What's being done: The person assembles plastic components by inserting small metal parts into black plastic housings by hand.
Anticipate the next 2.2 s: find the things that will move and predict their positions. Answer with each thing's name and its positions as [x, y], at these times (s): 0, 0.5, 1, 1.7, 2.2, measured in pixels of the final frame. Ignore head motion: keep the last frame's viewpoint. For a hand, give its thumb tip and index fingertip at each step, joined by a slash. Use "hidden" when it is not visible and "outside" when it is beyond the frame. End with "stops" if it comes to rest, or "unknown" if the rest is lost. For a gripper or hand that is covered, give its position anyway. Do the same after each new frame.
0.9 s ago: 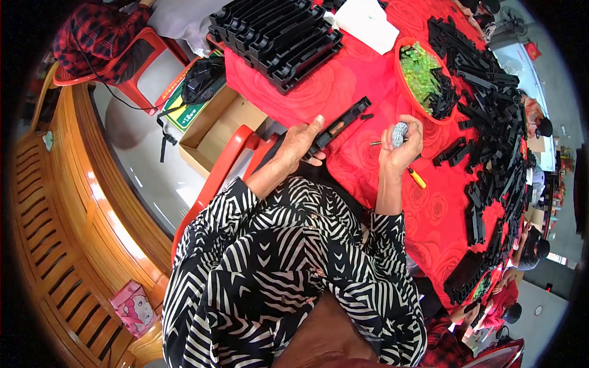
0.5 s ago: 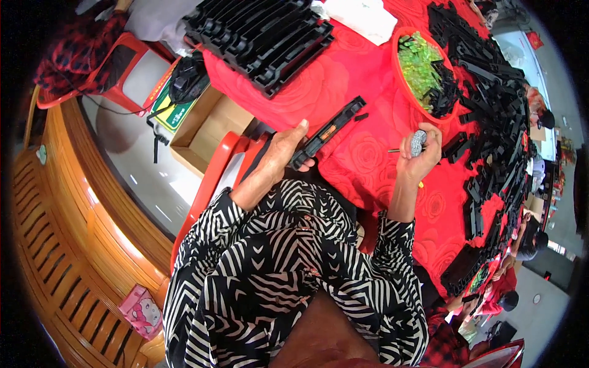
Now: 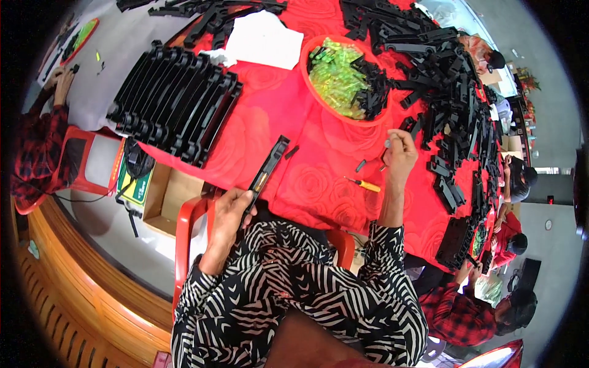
long black plastic housing: [264, 175] [265, 158] [265, 161] [264, 161] [268, 150]
screwdriver with gray wrapped handle: [387, 146] [374, 110] [367, 106] [357, 100] [323, 155]
left hand: [250, 193]/[251, 199] [252, 184]/[250, 185] [254, 185]/[251, 187] [256, 183]/[253, 186] [258, 180]/[258, 184]
right hand: [394, 134]/[391, 132] [370, 108]/[368, 101] [357, 100]/[355, 97] [364, 94]/[368, 95] [308, 158]/[307, 152]

